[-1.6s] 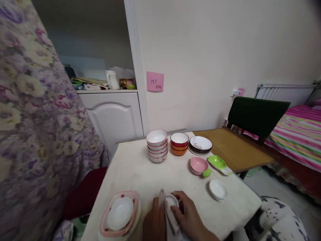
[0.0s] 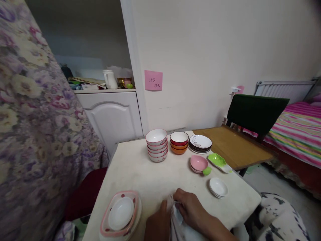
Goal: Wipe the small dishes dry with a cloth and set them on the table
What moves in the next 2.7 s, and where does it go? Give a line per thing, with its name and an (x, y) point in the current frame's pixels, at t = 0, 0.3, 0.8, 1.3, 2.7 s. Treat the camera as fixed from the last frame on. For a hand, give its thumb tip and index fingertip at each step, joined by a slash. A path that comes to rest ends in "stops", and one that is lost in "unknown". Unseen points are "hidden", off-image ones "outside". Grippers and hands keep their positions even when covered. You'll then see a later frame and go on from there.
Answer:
small white dish: (176, 207) (174, 206) (175, 207) (170, 202) (173, 208)
left hand: (167, 209)/(170, 208) (166, 207)/(167, 203) (167, 207)/(166, 201) (169, 207)/(164, 196) (166, 209)/(164, 200)
right hand: (179, 206)/(172, 206) (178, 205)/(173, 203) (178, 205)/(173, 205) (175, 207)/(168, 199) (181, 210)/(171, 207)

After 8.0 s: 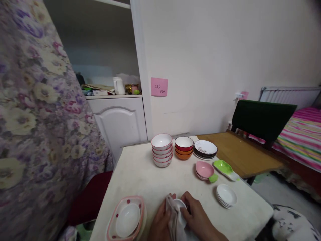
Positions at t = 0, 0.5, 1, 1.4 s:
pale pinkish-grey cloth: (175, 221) (182, 227) (180, 225) (179, 224)
small white dish: (179, 208) (183, 214) (180, 213) (180, 212)
left hand: (171, 208)/(172, 198) (180, 217)/(177, 213) (172, 215)/(174, 215) (170, 214)/(173, 215)
right hand: (183, 208)/(182, 208) (186, 214)/(181, 217) (185, 216)/(174, 213) (186, 215)/(175, 212)

